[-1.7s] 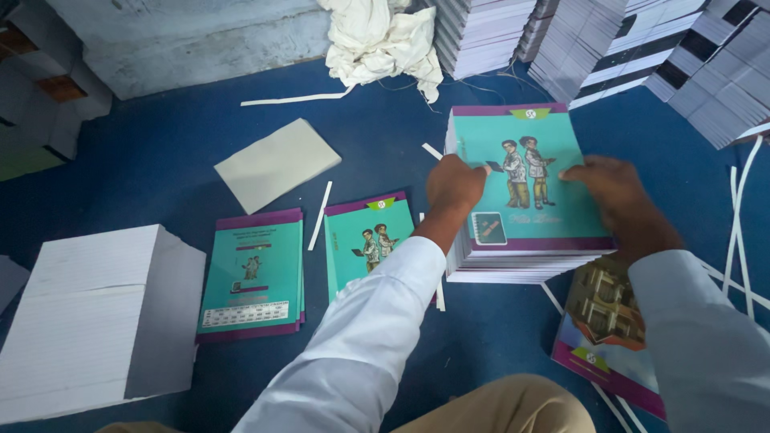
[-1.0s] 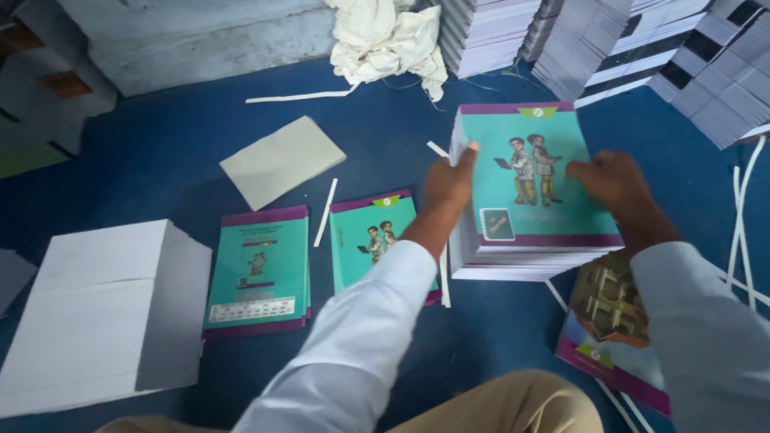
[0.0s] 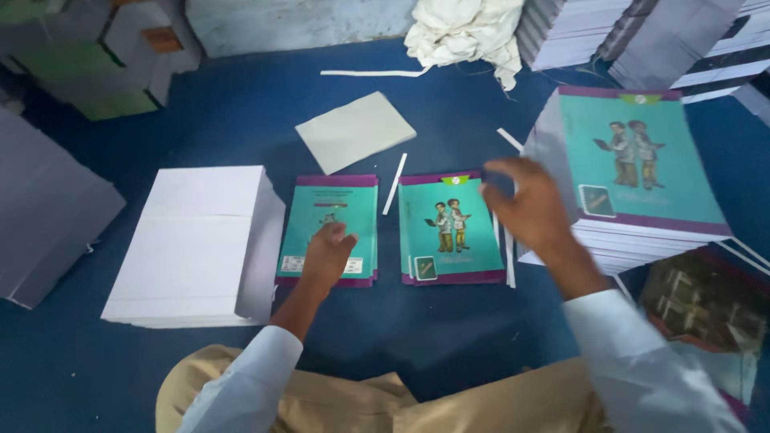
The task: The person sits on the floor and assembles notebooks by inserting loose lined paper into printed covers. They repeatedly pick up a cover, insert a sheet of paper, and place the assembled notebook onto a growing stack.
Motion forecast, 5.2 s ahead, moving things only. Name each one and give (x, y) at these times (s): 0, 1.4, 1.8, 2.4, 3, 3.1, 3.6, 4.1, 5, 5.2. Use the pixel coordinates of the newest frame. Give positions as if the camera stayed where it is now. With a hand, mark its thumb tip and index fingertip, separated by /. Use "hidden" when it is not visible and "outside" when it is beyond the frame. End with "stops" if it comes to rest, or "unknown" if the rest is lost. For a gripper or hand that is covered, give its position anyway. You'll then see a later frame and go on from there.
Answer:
white paper strip: (196, 218) (196, 218) (196, 218) (281, 211) (377, 241) (388, 232) (505, 230) (509, 236) stops
left hand: (355, 233)/(344, 222) (309, 237)/(302, 222) (256, 230)/(234, 221) (321, 233)/(323, 218) (356, 210)/(355, 200) (358, 216)/(352, 201) (365, 251)/(366, 243) (384, 255)/(381, 243) (399, 232)/(386, 212) (399, 230)/(384, 211)
right hand: (484, 190)/(489, 167) (431, 273)/(432, 253) (428, 273)/(430, 256) (417, 266)/(422, 245) (395, 276)/(393, 277) (405, 270)/(402, 270) (491, 257)/(497, 261) (497, 267)/(515, 269) (467, 255)/(479, 250) (464, 253)/(474, 247)

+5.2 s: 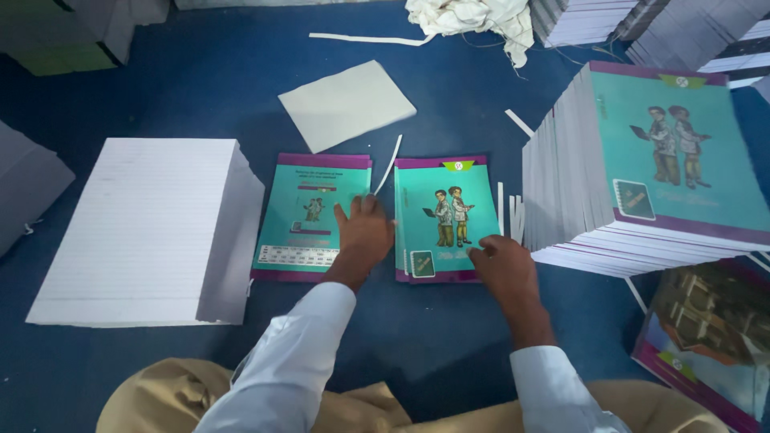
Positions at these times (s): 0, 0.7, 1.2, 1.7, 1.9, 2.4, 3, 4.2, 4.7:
white paper strip: (390, 166) (457, 207) (515, 230) stops
left hand: (396, 221)/(379, 198) (451, 271)/(446, 241) (456, 291)/(455, 270) (405, 285)/(405, 267) (332, 254)/(326, 235) (212, 231)/(194, 208) (205, 228)/(186, 216) (202, 226)/(190, 224) (211, 217)/(186, 201)
right hand: (469, 250)/(480, 244) (461, 238)/(453, 240) (508, 265)/(512, 262) (523, 271)/(538, 273) (511, 261)/(520, 260) (492, 260)/(498, 257) (484, 261)/(490, 262) (340, 237)/(343, 236) (216, 189)/(212, 219)

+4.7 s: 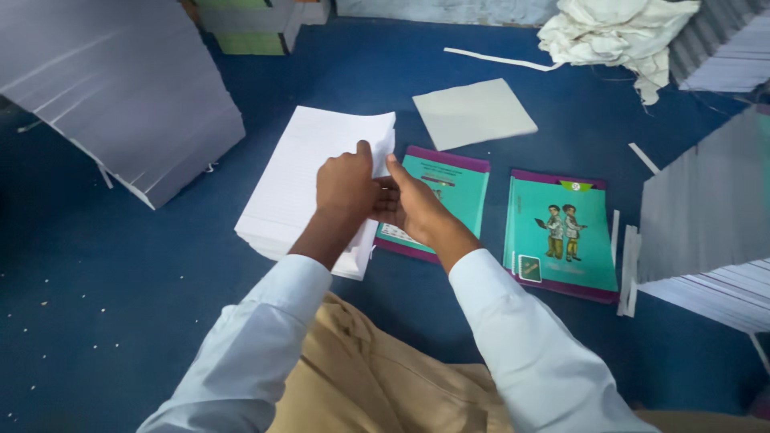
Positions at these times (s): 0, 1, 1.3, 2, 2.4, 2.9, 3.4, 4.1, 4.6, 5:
bundle of lined paper: (320, 178) (323, 178) (335, 173) (503, 184) (516, 232) (504, 231) (504, 253) (510, 274) (520, 276) (538, 249)
left hand: (374, 181)/(360, 163) (339, 177)/(335, 159) (305, 160)/(291, 147) (444, 185)/(434, 191) (476, 235)/(468, 226) (475, 233)/(473, 220) (479, 247)/(484, 232) (486, 263)/(491, 252) (490, 259)/(487, 230) (429, 164)/(458, 191)
right hand: (393, 156)/(370, 183) (363, 192)/(364, 183) (372, 192)/(377, 173) (556, 217)/(556, 196) (561, 259)/(559, 238) (547, 260)/(561, 248) (506, 224)/(471, 185) (515, 263)/(502, 243) (519, 265)/(511, 241) (547, 248)/(553, 235)

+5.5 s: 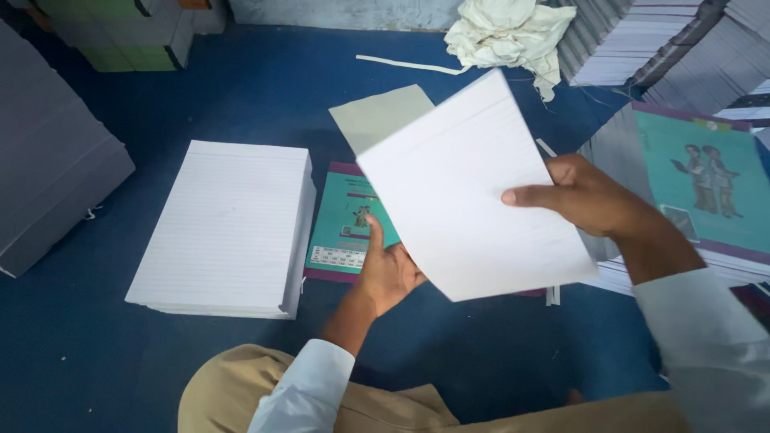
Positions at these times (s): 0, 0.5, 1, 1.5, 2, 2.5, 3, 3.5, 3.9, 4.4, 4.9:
bundle of lined paper: (473, 190) (454, 210) (419, 228) (405, 233) (395, 238) (395, 240) (395, 241) (396, 244) (396, 245) (367, 247) (358, 246)
teal front cover with two boys: (464, 193) (464, 193) (464, 193) (464, 193) (464, 193) (464, 193) (506, 232) (506, 238) (506, 232) (420, 241) (395, 247)
left hand: (366, 215)/(431, 223) (418, 242)/(412, 225) (391, 245)/(382, 229) (380, 249)/(371, 232) (374, 251)/(367, 234) (375, 251)/(367, 234) (375, 251)/(369, 237) (374, 252)/(364, 241) (376, 253)/(371, 239) (376, 252)/(373, 240) (360, 238)/(365, 243)
right hand: (507, 201)/(505, 194) (479, 205)/(481, 204) (442, 218)/(446, 218) (425, 227)/(433, 229) (434, 254)/(443, 241) (480, 309)/(468, 270) (476, 293)/(471, 276) (475, 281)/(482, 281) (490, 258)/(493, 256) (405, 277)/(408, 271) (382, 277)/(388, 278)

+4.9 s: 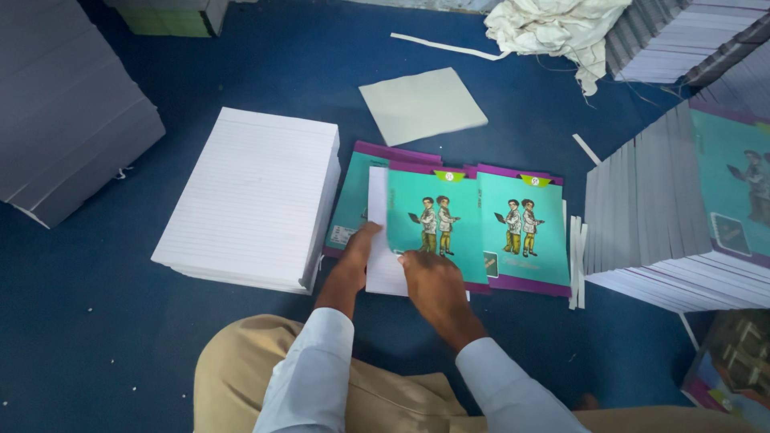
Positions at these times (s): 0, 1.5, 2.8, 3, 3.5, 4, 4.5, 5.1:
bundle of lined paper: (379, 229) (371, 228) (399, 294) (404, 290) (461, 232) (478, 244) (504, 233) (514, 229)
teal front cover with two boys: (436, 226) (418, 227) (417, 225) (420, 224) (465, 228) (481, 237) (508, 223) (516, 219)
teal back cover: (354, 197) (354, 197) (354, 197) (354, 197) (354, 197) (354, 197) (354, 197) (402, 192)
left hand: (382, 220)/(387, 226) (372, 213)/(384, 225) (397, 233)/(394, 223) (397, 234)/(394, 218) (430, 237)/(429, 215) (445, 239)/(441, 228) (430, 287)/(416, 238) (416, 234)/(414, 231)
right hand: (403, 261)/(408, 263) (393, 272)/(403, 246) (398, 275)/(403, 247) (421, 250)/(434, 222) (495, 237)/(482, 239) (507, 254)/(500, 238) (534, 244)/(525, 234) (543, 242)/(533, 229)

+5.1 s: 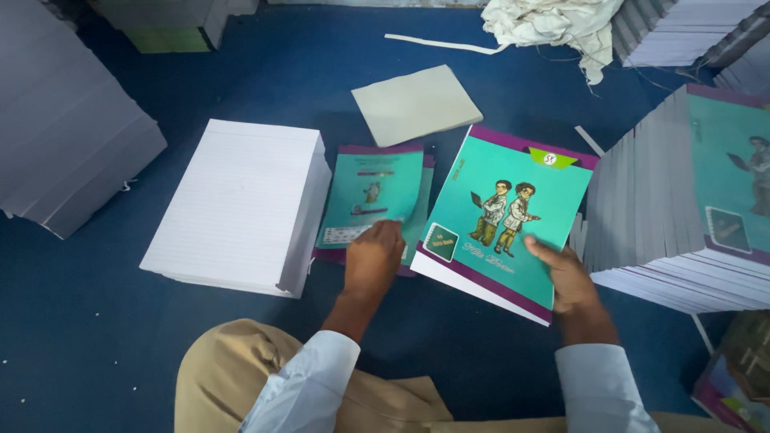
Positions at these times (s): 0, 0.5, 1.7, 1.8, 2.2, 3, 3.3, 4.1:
bundle of lined paper: (500, 229) (507, 222) (455, 254) (455, 255) (453, 259) (447, 257) (446, 260) (454, 246)
teal front cover with two boys: (505, 218) (513, 212) (458, 248) (457, 248) (455, 253) (448, 252) (447, 257) (454, 243)
teal back cover: (373, 196) (402, 174) (399, 243) (396, 237) (391, 245) (430, 254) (433, 258) (444, 241)
left hand: (398, 237)/(396, 234) (365, 215)/(351, 209) (393, 234)/(393, 238) (399, 235)/(400, 240) (409, 248)/(411, 248) (419, 251)/(417, 245) (419, 255)/(420, 248) (422, 249)/(418, 234)
right hand: (528, 242)/(523, 228) (536, 239)/(528, 217) (479, 261)/(487, 254) (479, 261)/(484, 254) (475, 262)/(478, 257) (470, 262)/(475, 258) (467, 266)/(485, 265) (481, 249)/(478, 249)

